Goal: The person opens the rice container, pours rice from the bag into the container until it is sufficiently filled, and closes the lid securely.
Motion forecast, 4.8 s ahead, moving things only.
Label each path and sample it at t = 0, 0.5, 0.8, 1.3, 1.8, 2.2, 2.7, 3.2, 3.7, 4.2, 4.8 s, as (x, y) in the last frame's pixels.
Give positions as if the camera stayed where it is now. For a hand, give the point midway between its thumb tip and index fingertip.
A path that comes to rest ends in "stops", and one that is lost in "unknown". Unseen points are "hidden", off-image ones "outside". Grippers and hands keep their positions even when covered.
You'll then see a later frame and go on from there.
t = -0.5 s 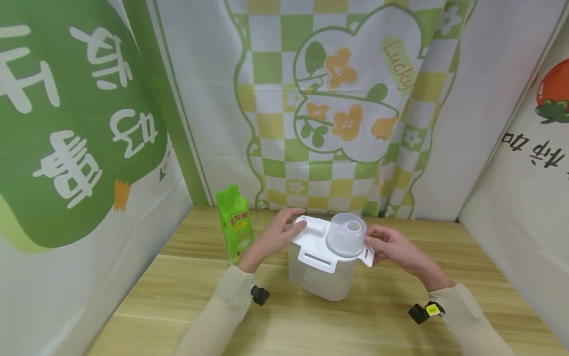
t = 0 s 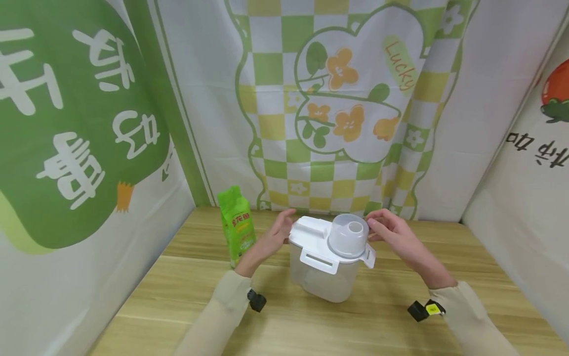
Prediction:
white container lid with clear measuring cup: (332, 243) (331, 243) (330, 243) (330, 242) (330, 241) (329, 238) (342, 230) (358, 231) (380, 228) (397, 228) (410, 234)
clear plastic rice container: (324, 274) (325, 274) (324, 274) (324, 274) (324, 273) (324, 273) (326, 268) (327, 264) stops
left hand: (286, 214) (287, 228) (296, 235) (301, 244) (301, 247) (301, 250) (300, 247) stops
right hand: (357, 220) (348, 219) (339, 224) (332, 231) (332, 227) (332, 225) (349, 217) (366, 217) (390, 213) (403, 213) (413, 219)

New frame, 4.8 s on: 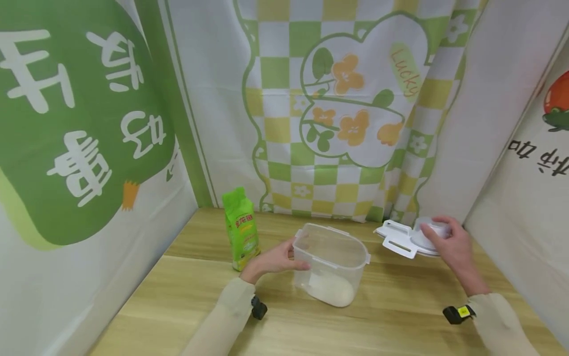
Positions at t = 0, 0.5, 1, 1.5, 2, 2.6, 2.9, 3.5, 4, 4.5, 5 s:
white container lid with clear measuring cup: (413, 238) (424, 244) (430, 247) (432, 257) (433, 260) (430, 260) (436, 260) stops
left hand: (301, 246) (301, 248) (301, 248) (300, 248) (297, 250) (286, 252) (276, 255) (259, 259) (234, 260) (231, 239) (244, 232)
right hand: (416, 223) (422, 228) (428, 232) (430, 242) (432, 251) (419, 243) (390, 246) (361, 258) (354, 259) (347, 260) (342, 258)

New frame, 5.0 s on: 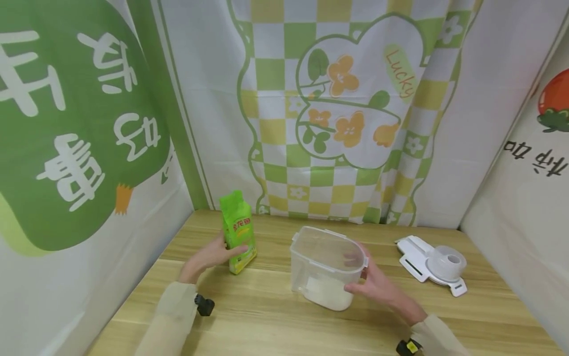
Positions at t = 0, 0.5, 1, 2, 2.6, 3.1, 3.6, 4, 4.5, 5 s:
green rice bag: (238, 231) (241, 231) (241, 232) (235, 229) (236, 220) (237, 215) (250, 206) (265, 201) (278, 210) (287, 217)
left hand: (240, 234) (242, 236) (242, 239) (236, 237) (239, 224) (238, 212) (244, 205) (258, 203) (267, 208) (273, 213)

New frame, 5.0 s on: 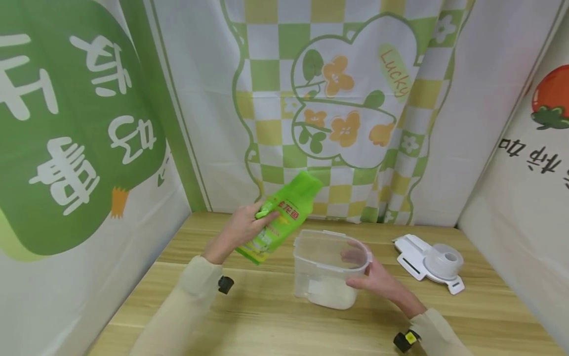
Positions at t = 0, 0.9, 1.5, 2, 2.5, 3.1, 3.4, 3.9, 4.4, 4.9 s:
green rice bag: (282, 218) (290, 229) (294, 231) (295, 232) (295, 233) (298, 231) (297, 233) (297, 232) (299, 229) (304, 229)
left hand: (270, 214) (278, 226) (279, 228) (280, 229) (280, 229) (283, 227) (284, 228) (286, 229) (296, 223) (293, 226)

